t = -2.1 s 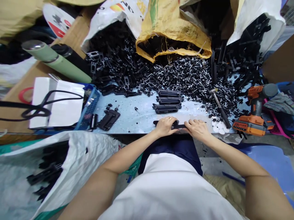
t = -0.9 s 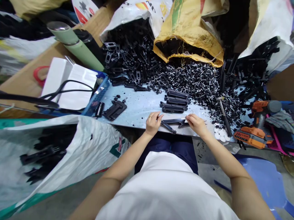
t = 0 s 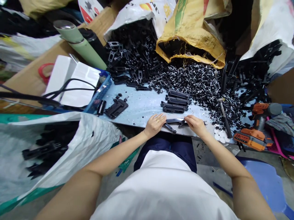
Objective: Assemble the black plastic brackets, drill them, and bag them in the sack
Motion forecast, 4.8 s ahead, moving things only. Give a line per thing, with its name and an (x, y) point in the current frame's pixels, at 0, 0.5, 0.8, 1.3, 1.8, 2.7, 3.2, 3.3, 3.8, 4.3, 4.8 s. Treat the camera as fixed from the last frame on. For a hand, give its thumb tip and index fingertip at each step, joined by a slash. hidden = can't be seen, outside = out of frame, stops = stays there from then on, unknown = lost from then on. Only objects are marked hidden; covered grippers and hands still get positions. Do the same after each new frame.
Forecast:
black hinged plastic bracket: (175, 123) (181, 124) (181, 124) (189, 162) (178, 123) (166, 109) (162, 110) stops
black slotted plastic link: hidden hidden hidden hidden hidden hidden hidden hidden (161, 107) (178, 122) (184, 119)
left hand: (165, 123)/(167, 120) (185, 130)/(181, 121) (183, 129)/(181, 121) (180, 146)/(179, 147) (183, 134)/(183, 118) (168, 103)/(167, 93) (150, 70)/(146, 70) (150, 70)/(146, 69) (164, 104)/(162, 104) (178, 124)/(179, 126) (184, 122)/(187, 116)
right hand: (185, 120)/(181, 119) (186, 127)/(183, 121) (186, 128)/(182, 122) (199, 161)/(192, 154) (179, 102)/(180, 97) (189, 52)/(187, 51) (186, 56)/(187, 52) (185, 59)/(186, 54) (183, 128)/(184, 121) (190, 119)/(187, 113) (187, 123)/(184, 113)

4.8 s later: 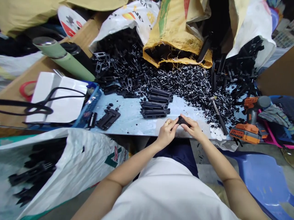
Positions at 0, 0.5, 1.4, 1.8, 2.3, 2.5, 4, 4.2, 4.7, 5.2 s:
black slotted plastic link: (177, 122) (168, 123) (163, 125) (161, 126) (161, 126) (169, 132) (167, 132) hidden hidden hidden
black plastic channel piece: (185, 122) (178, 127) (173, 124) (171, 127) (171, 127) (176, 126) (171, 126) (177, 127) (178, 127) (178, 162)
long black plastic arm: hidden hidden (198, 110) (187, 133) (187, 132) (191, 130) (183, 130) (184, 129) (187, 130) (184, 164)
left hand: (177, 124)/(179, 118) (169, 123)/(168, 114) (177, 127)/(180, 123) (184, 137)/(181, 125) (185, 134)/(182, 126) (189, 109)/(191, 106) (164, 127)/(167, 123) (175, 131)/(177, 125) (179, 132)/(177, 125) (158, 165)/(175, 148)
right hand: (181, 125)/(177, 115) (181, 112)/(180, 104) (199, 116)/(200, 112) (187, 136)/(191, 133) (189, 134)/(192, 131) (194, 116)/(193, 115) (186, 126)/(184, 128) (185, 128)/(182, 127) (185, 132)/(190, 127) (179, 139)/(165, 132)

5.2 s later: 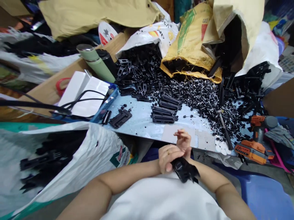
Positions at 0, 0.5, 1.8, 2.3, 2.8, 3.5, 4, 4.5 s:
black plastic channel piece: (185, 170) (159, 127) (161, 131) (164, 131) stops
long black plastic arm: (190, 173) (163, 128) hidden hidden hidden hidden hidden hidden
orange cordless drill: (258, 138) (258, 138) hidden (258, 141) (268, 130) (209, 99) (177, 81) (174, 87)
bunch of black plastic brackets: (166, 109) (163, 115) (168, 118) stops
left hand: (169, 170)/(183, 155) (171, 134)/(167, 119) (179, 135)/(175, 119) (179, 118)/(171, 108) (185, 112)/(178, 104) (186, 115)/(181, 106) stops
right hand: (188, 147)/(174, 139) (164, 103)/(166, 99) unknown

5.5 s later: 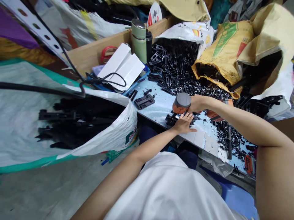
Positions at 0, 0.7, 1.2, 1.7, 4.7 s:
orange cordless drill: (197, 106) (206, 112) (229, 106) hidden (259, 159)
bunch of black plastic brackets: (178, 121) (178, 121) (184, 116) (183, 117) (189, 117)
left hand: (197, 131)/(193, 116) (196, 128)/(193, 117) (194, 112)/(194, 106) (193, 112)/(194, 106) (179, 127)/(178, 120)
right hand: (189, 114)/(190, 112) (196, 118)/(193, 116) (214, 109)/(218, 108) unknown

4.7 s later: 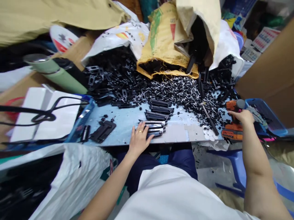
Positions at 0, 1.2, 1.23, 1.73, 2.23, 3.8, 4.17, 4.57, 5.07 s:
bunch of black plastic brackets: (157, 117) (153, 123) (152, 125) (130, 147) outside hidden hidden hidden hidden
black slotted plastic link: hidden hidden hidden hidden hidden hidden (113, 81) (154, 126) (154, 125)
black plastic channel piece: hidden hidden hidden hidden hidden hidden hidden (195, 91) (170, 117)
left hand: (151, 133)/(148, 126) (143, 138)/(147, 138) (143, 138)/(146, 138) (118, 150)/(114, 144) outside unknown
right hand: (228, 111)/(235, 111) (153, 118)/(153, 107) (152, 120)/(152, 109) (122, 145)/(120, 130) unknown

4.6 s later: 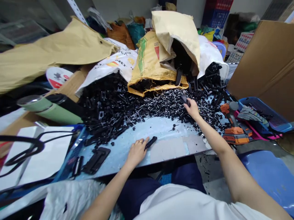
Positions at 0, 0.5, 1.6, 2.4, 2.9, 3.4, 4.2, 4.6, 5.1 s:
black slotted plastic link: (150, 143) (150, 142) (159, 138) hidden hidden hidden (152, 151) (150, 149) (149, 150)
black plastic channel piece: (186, 100) (164, 131) (162, 137) (168, 147) (167, 147) (166, 146) (161, 147) stops
long black plastic arm: hidden hidden hidden hidden hidden (216, 83) (176, 123) (172, 143) (174, 146)
left hand: (145, 146)/(149, 136) (152, 145)/(152, 142) (158, 140)/(159, 132) (163, 147)/(168, 143) (161, 148)/(167, 143) (160, 148)/(165, 143) (171, 140)/(167, 133) (167, 141)/(168, 146) (173, 152)/(169, 141)
right hand: (183, 107)/(185, 103) (164, 135)/(161, 130) (162, 140)/(158, 130) (207, 99)/(215, 93) (210, 99)/(220, 96) (209, 89)/(219, 85) (174, 117)/(172, 118) (175, 145)/(174, 143) (174, 149)/(178, 145)

